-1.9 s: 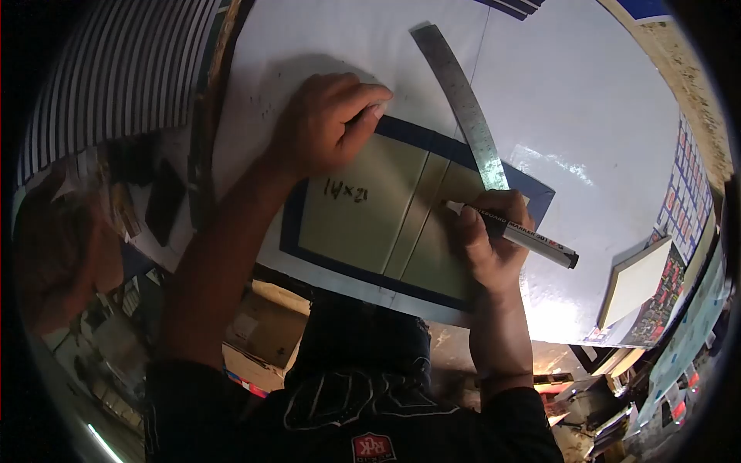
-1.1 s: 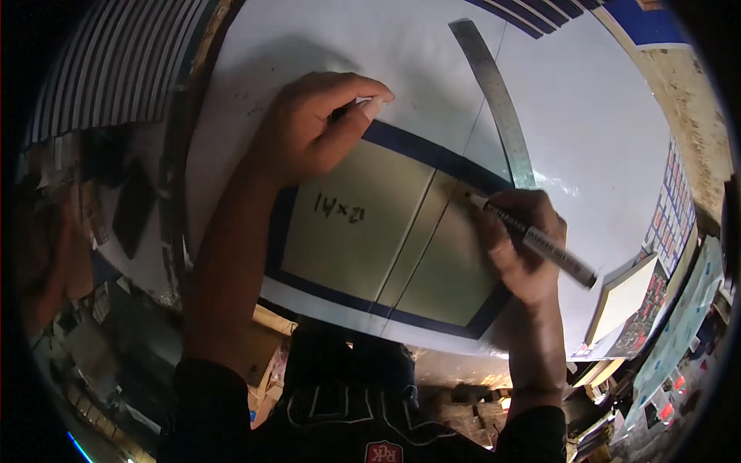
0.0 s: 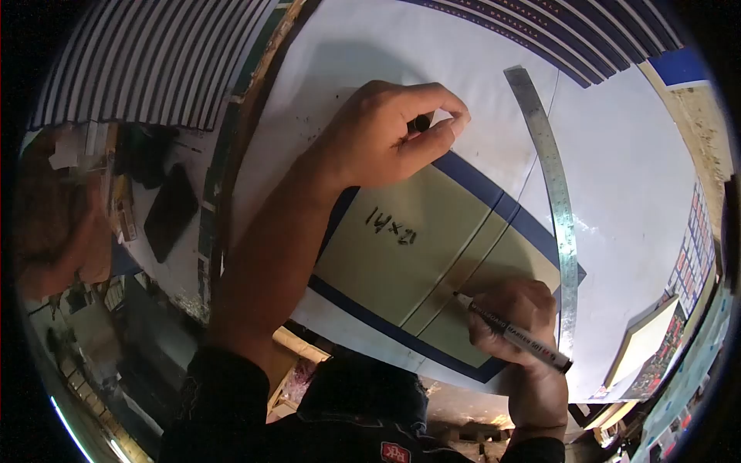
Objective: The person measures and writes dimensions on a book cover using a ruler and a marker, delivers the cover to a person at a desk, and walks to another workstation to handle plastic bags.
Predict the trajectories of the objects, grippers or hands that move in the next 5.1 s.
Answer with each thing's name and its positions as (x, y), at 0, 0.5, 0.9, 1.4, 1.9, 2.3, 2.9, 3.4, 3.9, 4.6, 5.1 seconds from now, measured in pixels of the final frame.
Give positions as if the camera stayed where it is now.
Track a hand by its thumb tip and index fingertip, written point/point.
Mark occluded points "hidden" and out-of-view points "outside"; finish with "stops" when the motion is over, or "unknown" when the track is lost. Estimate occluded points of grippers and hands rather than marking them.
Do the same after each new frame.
whiteboard marker: (513, 332) (516, 322) (495, 328) (501, 328) (493, 326) (498, 324) (496, 328) (497, 328) (517, 317) (509, 317) (510, 308)
left hand: (448, 123)/(459, 114) (456, 130)/(467, 119) (464, 137)/(465, 125) (459, 134)/(470, 121) stops
right hand: (469, 315)/(481, 305) (464, 308)/(480, 297) (455, 302)/(468, 299) (452, 311)/(470, 299) (445, 310)/(466, 297) (451, 306)/(467, 291) (450, 309)/(468, 300) (447, 311)/(467, 298) (467, 296)/(484, 285) (469, 293)/(482, 285) (461, 297)/(481, 279)

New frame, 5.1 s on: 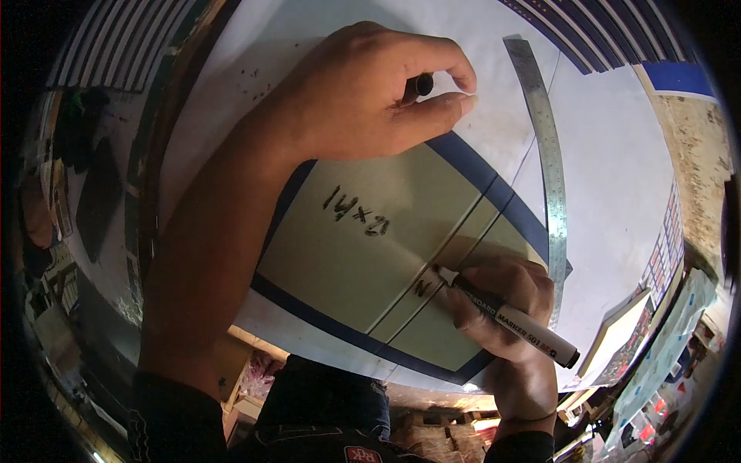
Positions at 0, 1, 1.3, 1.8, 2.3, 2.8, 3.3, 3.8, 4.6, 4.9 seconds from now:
whiteboard marker: (507, 315) (520, 309) (521, 303) (522, 299) (559, 298) (592, 271) hidden outside (275, 420) (126, 332)
black marker cap: (420, 84) (419, 86) (418, 86) (421, 87) (407, 79) (238, 304) hidden hidden hidden hidden
long steel ruler: (556, 215) (556, 215) (556, 215) (556, 215) (556, 215) (556, 215) (556, 215) (556, 215) (556, 215) (547, 281)
left hand: (453, 100)/(467, 84) (454, 101)/(469, 85) (456, 101)/(470, 84) (457, 102)/(470, 86) (451, 87)/(454, 78) outside/(436, 25) unknown
right hand: (446, 301)/(472, 280) (460, 283)/(488, 268) (460, 279)/(488, 264) (464, 274)/(497, 260) (521, 263)/(543, 251) (570, 260)/(564, 234) unknown

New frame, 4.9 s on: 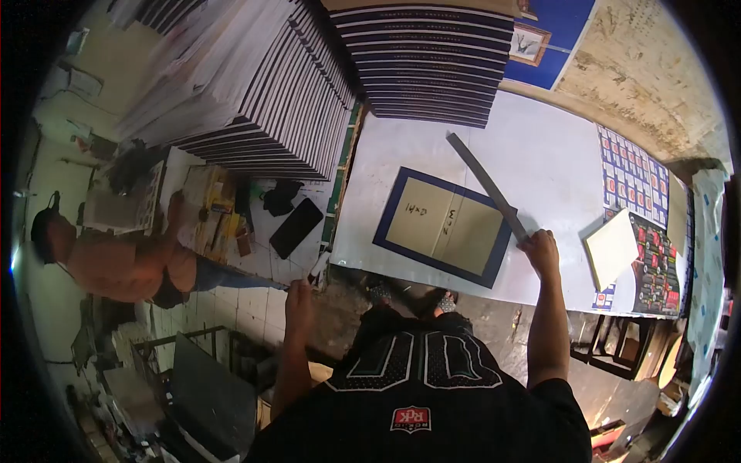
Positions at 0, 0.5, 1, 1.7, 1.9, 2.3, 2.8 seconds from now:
blue-edged book cover: (445, 227) (445, 227) (445, 227) (454, 255) (455, 272) (534, 446) outside
whiteboard marker: (317, 271) (269, 272) (218, 216) hidden hidden hidden hidden
long steel ruler: (516, 226) (491, 177) (498, 181) (486, 155) stops
left hand: (307, 279)/(311, 281) (260, 291)/(264, 290) (217, 228)/(214, 227) (286, 235)/(281, 220) (359, 258)/(362, 246) (521, 399)/(506, 406) (604, 451)/(602, 451)
right hand: (522, 242)/(533, 237) (496, 180)/(494, 172) (496, 184)/(500, 181) (483, 283)/(518, 306) (475, 316)/(482, 315) outside/(532, 461) outside

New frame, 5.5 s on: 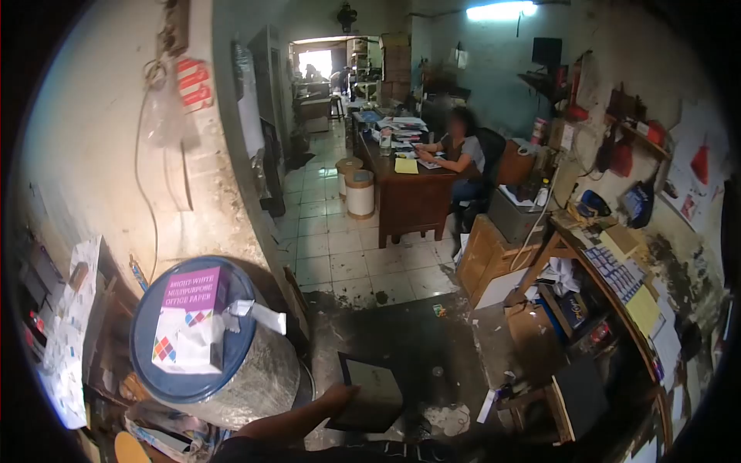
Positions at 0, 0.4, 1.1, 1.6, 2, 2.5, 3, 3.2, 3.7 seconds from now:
blue-edged book cover: (368, 394) (386, 285) (407, 184) (408, 169) (405, 175) (407, 174) (406, 174) (406, 174) hidden
left hand: (361, 377)/(358, 382) (376, 282)/(377, 284) (401, 180)/(401, 179) (407, 166)/(407, 168) (405, 173)/(407, 180) (408, 171)/(413, 181) (397, 217)/(398, 225) (397, 262)/(397, 266) (468, 345)/(467, 347)
right hand: (480, 451)/(486, 449) (513, 294)/(516, 292) (480, 272)/(483, 277) (476, 208)/(478, 210) (467, 238)/(470, 241) (466, 205)/(467, 207) (466, 211)/(467, 212) (459, 209)/(458, 209) (405, 258)/(404, 260)

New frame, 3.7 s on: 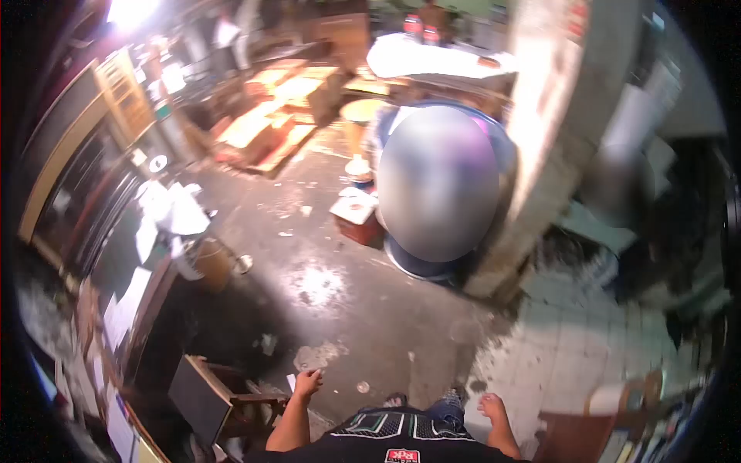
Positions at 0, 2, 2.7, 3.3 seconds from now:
left hand: (319, 367)/(321, 368) (268, 140)/(269, 142) (338, 92)/(339, 95) (337, 93)/(334, 94)
right hand: (480, 397)/(480, 395) (327, 105)/(328, 106) (348, 140)/(351, 140) (361, 125)/(365, 125)

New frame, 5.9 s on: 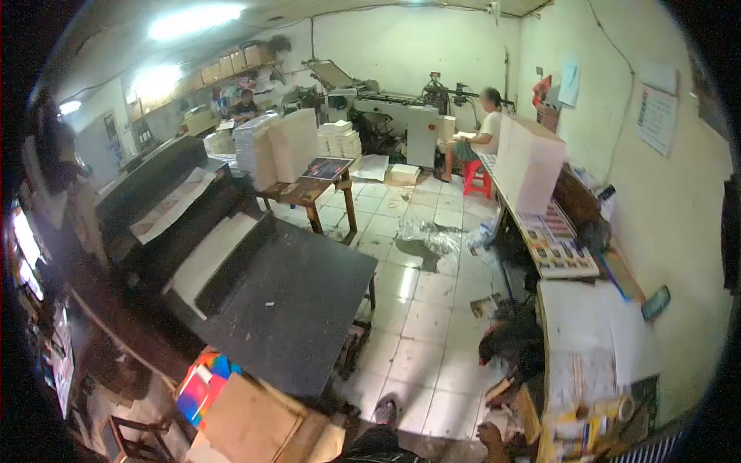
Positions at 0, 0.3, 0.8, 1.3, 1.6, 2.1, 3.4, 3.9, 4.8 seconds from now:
left hand: outside (352, 285)/(345, 288) (374, 287)/(370, 293) (369, 179)/(365, 183) (370, 152)/(367, 155) (360, 151)/(360, 156) (328, 141)/(328, 145) (314, 136)/(314, 139) (324, 147)/(325, 150)
right hand: (474, 427)/(475, 425) (479, 394)/(478, 395) (496, 264)/(495, 267) (449, 203)/(449, 206) (443, 191)/(444, 194) (401, 149)/(401, 151) (327, 142)/(324, 144) (304, 130)/(302, 134) (279, 159)/(280, 160)

